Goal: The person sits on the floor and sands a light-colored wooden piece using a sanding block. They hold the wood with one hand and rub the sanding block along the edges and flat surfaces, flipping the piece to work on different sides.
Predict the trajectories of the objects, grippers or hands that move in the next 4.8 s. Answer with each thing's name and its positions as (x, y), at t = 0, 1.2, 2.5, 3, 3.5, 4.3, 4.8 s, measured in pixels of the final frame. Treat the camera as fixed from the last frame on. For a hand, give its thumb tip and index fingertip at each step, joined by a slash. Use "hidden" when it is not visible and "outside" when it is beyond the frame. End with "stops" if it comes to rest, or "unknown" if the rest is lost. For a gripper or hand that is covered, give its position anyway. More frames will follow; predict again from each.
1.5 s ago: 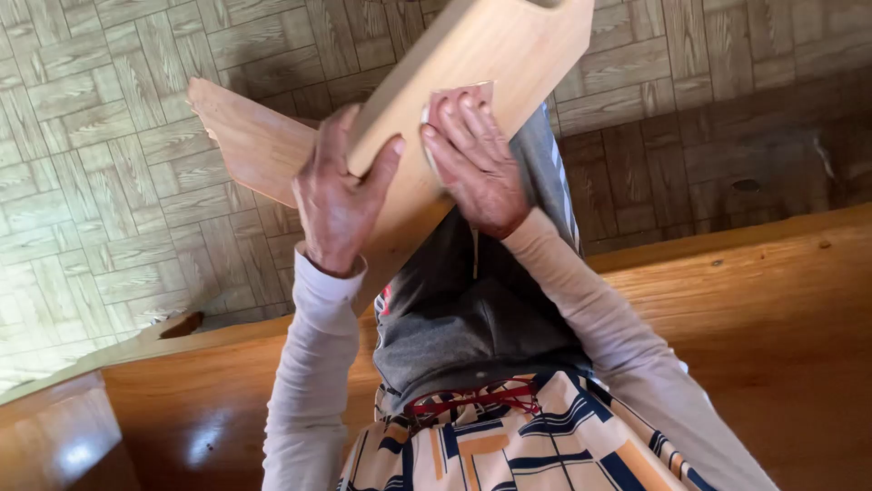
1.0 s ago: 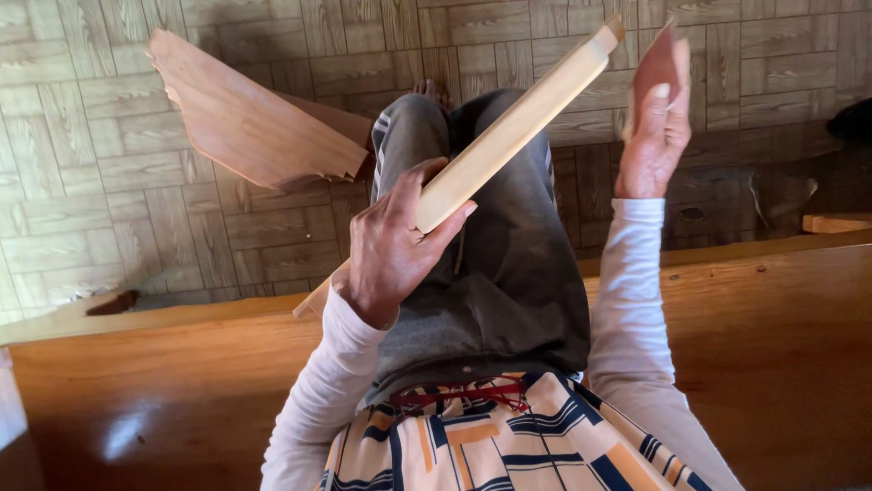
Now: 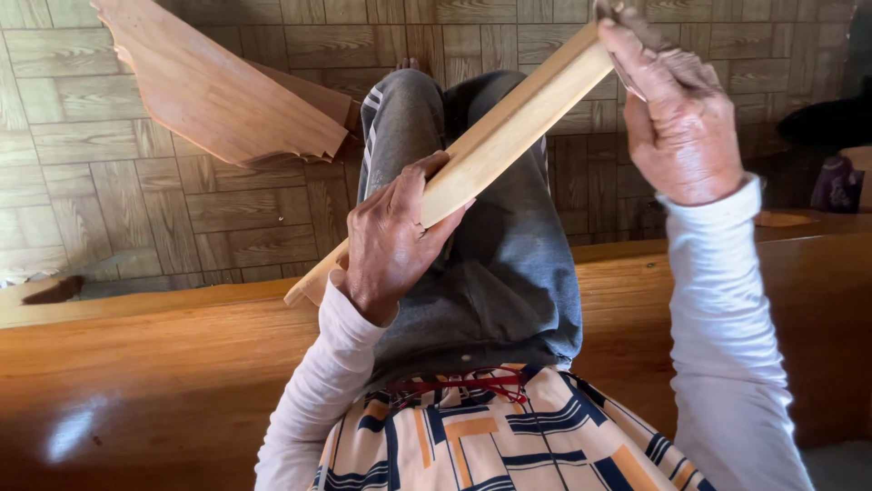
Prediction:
light-colored shaped wooden board: (470, 161) (474, 166) (472, 147) (489, 127) (508, 108) (545, 96) (557, 147)
reddish sandpaper pad: (634, 48) (600, 94) (553, 97) (598, 42) (631, 16) (761, 114) (674, 165)
left hand: (464, 197)/(443, 163) (473, 229)/(462, 174) (466, 183)/(449, 138) (467, 185)/(450, 135) (470, 163)/(446, 114) (518, 131)/(488, 67) (538, 178)/(560, 134)
right hand: (653, 96)/(607, 30) (597, 114)/(561, 85) (586, 101)/(541, 65) (606, 64)/(567, 25) (628, 44)/outside (729, 130)/(764, 83) (658, 181)/(697, 145)

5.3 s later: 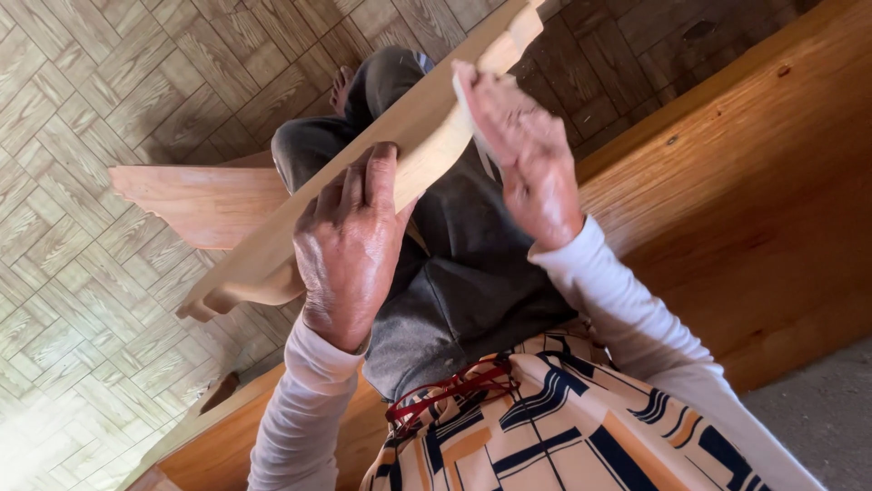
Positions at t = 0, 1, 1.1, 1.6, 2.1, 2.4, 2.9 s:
light-colored shaped wooden board: (381, 143) (373, 143) (374, 135) (393, 145) (347, 140) (297, 172) (284, 189)
reddish sandpaper pad: (480, 112) (486, 99) (497, 87) (496, 94) (490, 37) (403, 61) (311, 140)
left hand: (403, 183)/(386, 153) (406, 183)/(384, 150) (407, 178)/(383, 149) (407, 179)/(371, 140) (319, 197)/(262, 166) (282, 228)/(221, 209) (267, 250)/(213, 244)
right hand: (510, 135)/(476, 94) (513, 132)/(486, 85) (517, 128)/(490, 74) (523, 122)/(484, 83) (528, 71)/(490, 14) (448, 98)/(387, 48) (363, 159)/(265, 143)

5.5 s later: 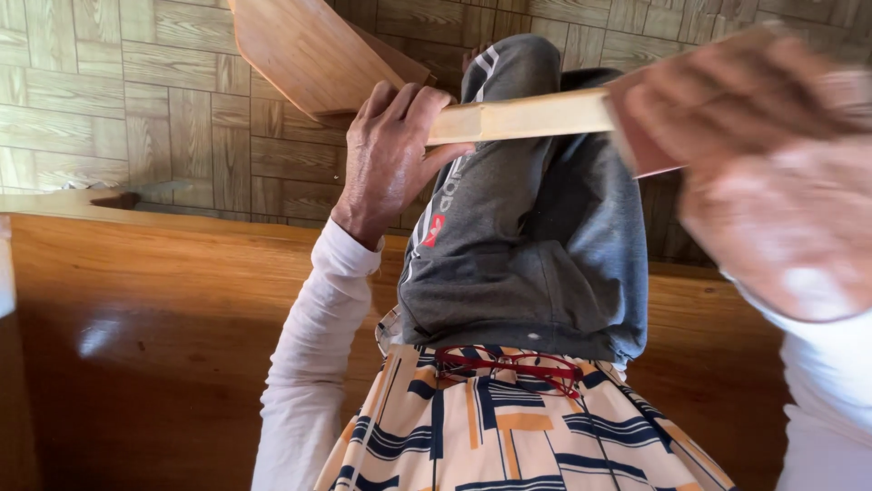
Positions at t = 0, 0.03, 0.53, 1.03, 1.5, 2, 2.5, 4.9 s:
light-colored shaped wooden board: (552, 116) (558, 117) (660, 133) (665, 123) (503, 128) (563, 113) (576, 111) hidden
reddish sandpaper pad: (688, 102) (715, 92) (564, 125) (574, 121) (592, 120) (697, 104) (784, 81) (698, 92)
right hand: (694, 118)/(638, 97) (711, 105)/(664, 84) (538, 152)/(511, 112) (543, 143)/(518, 98) (564, 137)/(571, 96) (635, 126)/(618, 98) (757, 99)/(753, 41) (695, 155)/(710, 89)

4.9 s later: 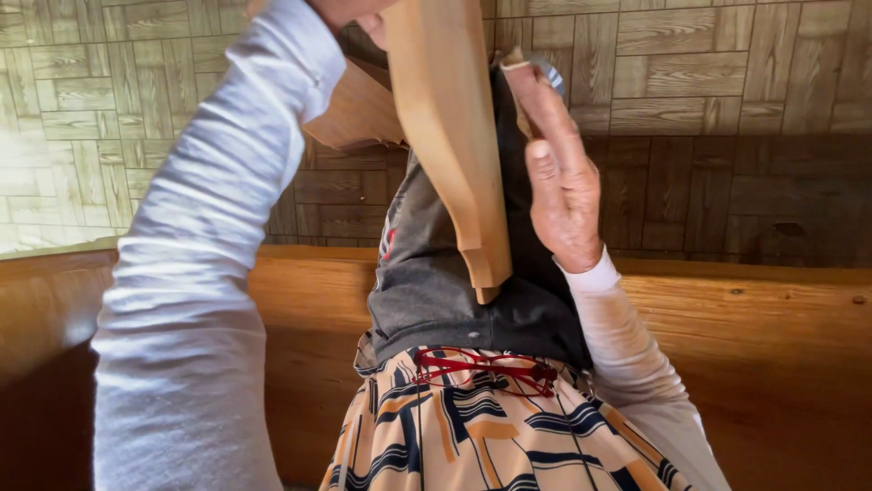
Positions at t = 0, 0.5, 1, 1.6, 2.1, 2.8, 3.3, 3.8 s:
light-colored shaped wooden board: hidden (446, 91) (459, 76) (477, 55) (548, 69) (494, 69) (510, 43) (525, 41)
reddish sandpaper pad: (520, 93) (484, 199) (488, 224) (676, 157) (760, 6) (597, 24) (645, 37) (685, 37)
right hand: (533, 153)/(536, 88) (494, 237)/(484, 198) (495, 260)/(490, 216) (690, 186)/(654, 147) (739, 84)/outside (587, 76)/(591, 15) (622, 61)/(647, 15) (657, 57)/(697, 16)

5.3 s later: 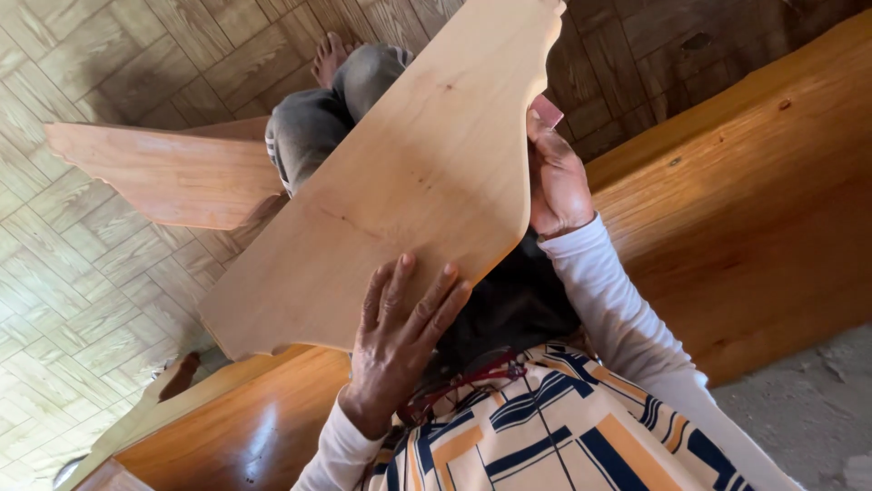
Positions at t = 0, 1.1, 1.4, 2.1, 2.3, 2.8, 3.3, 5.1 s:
light-colored shaped wooden board: (402, 184) (375, 201) (351, 216) (335, 190) (347, 161) (292, 138) (285, 104) (216, 205)
reddish sandpaper pad: (545, 113) (534, 96) (521, 84) (503, 45) (503, 30) (490, 6) (260, 144) (303, 60)
left hand: (437, 308)/(465, 285) (421, 302)/(420, 292) (400, 316)/(398, 314) (302, 323)/(297, 277) (305, 296)/(274, 263) (221, 196)/(172, 185) (128, 193)/(153, 175) (15, 226)/(129, 138)
right hand: (527, 112)/(513, 91) (508, 113)/(503, 94) (499, 98)/(496, 78) (480, 45)/(441, 30) (483, 37)/(462, 15) (496, 12)/outside (272, 185)/(223, 160) (297, 72)/(295, 29)

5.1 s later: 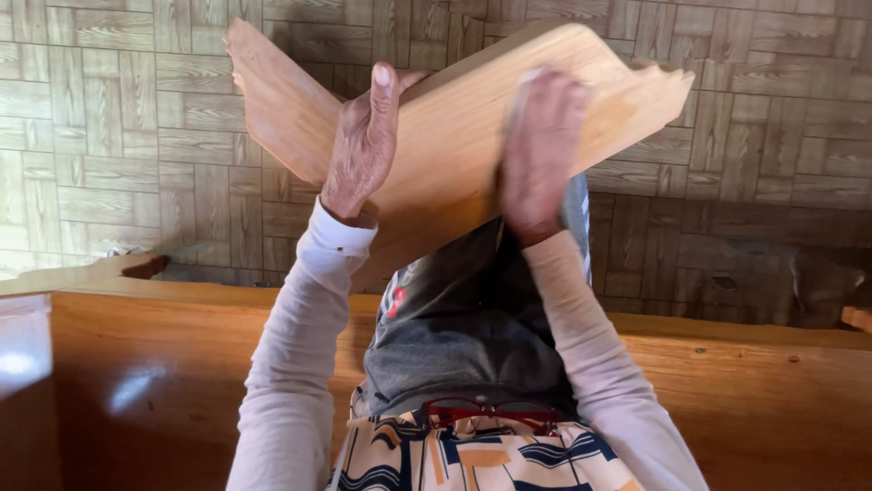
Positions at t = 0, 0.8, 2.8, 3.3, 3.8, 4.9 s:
light-colored shaped wooden board: (456, 150) (504, 151) (506, 137) (508, 143) (506, 151) (478, 131)
reddish sandpaper pad: (545, 109) (452, 150) (431, 188) (477, 154) (634, 100) (617, 129)
left hand: (375, 72)/(425, 75) (353, 119)/(436, 88) (380, 107)/(408, 79) (379, 97)/(412, 80) (402, 105)/(413, 85) (448, 57)/(401, 52)
right hand: (536, 113)/(555, 90) (449, 181)/(429, 148) (418, 224)/(401, 202) (456, 184)/(459, 142) (592, 92)/(628, 65) (623, 174)/(619, 137)

